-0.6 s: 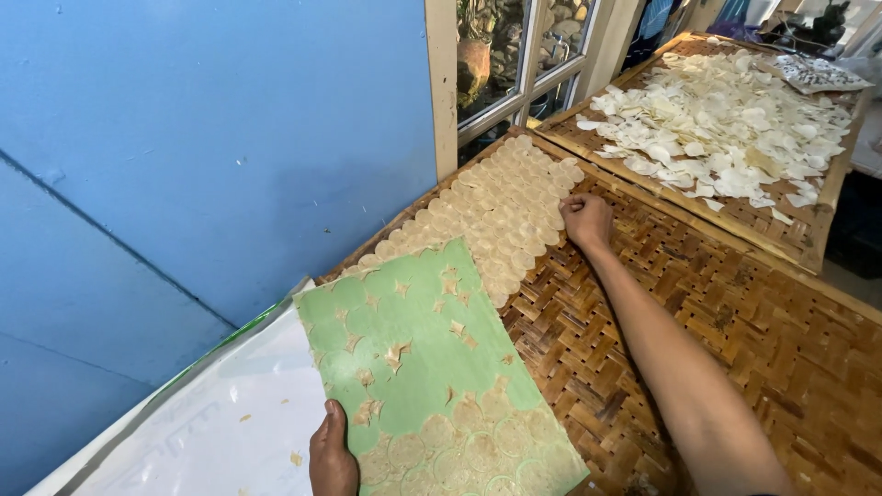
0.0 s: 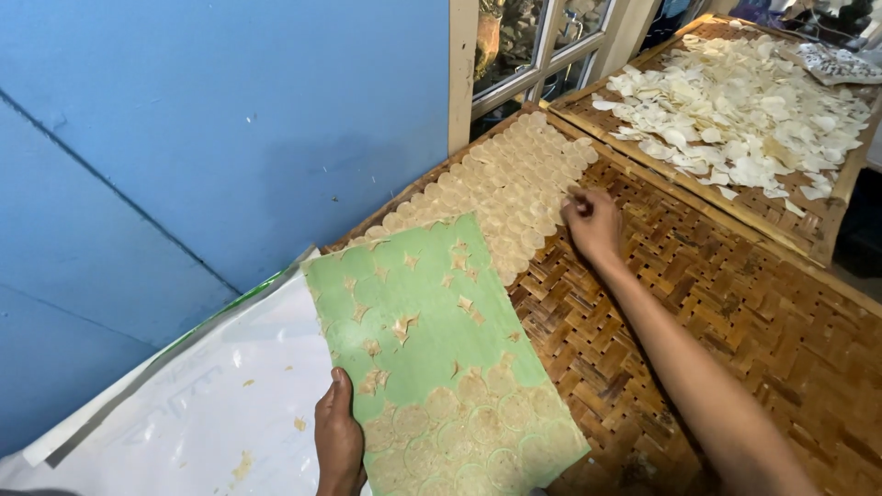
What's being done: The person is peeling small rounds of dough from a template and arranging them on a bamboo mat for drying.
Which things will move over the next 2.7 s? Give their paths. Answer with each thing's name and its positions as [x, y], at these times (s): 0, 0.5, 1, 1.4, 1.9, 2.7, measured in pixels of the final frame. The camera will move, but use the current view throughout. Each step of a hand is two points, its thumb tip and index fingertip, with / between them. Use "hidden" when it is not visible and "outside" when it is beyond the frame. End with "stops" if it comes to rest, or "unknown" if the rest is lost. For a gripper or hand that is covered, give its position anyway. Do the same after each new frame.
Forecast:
green plastic dough template: [433, 351] [429, 361] [432, 362] [434, 364] [426, 368] [423, 365]
small thin dough round: [500, 379] hidden hidden hidden hidden [473, 370]
right hand: [565, 207]/[568, 194] [484, 378]/[476, 367] [478, 388]/[474, 371] [491, 362]/[483, 350] [480, 385]/[474, 366] [491, 373]/[486, 371]

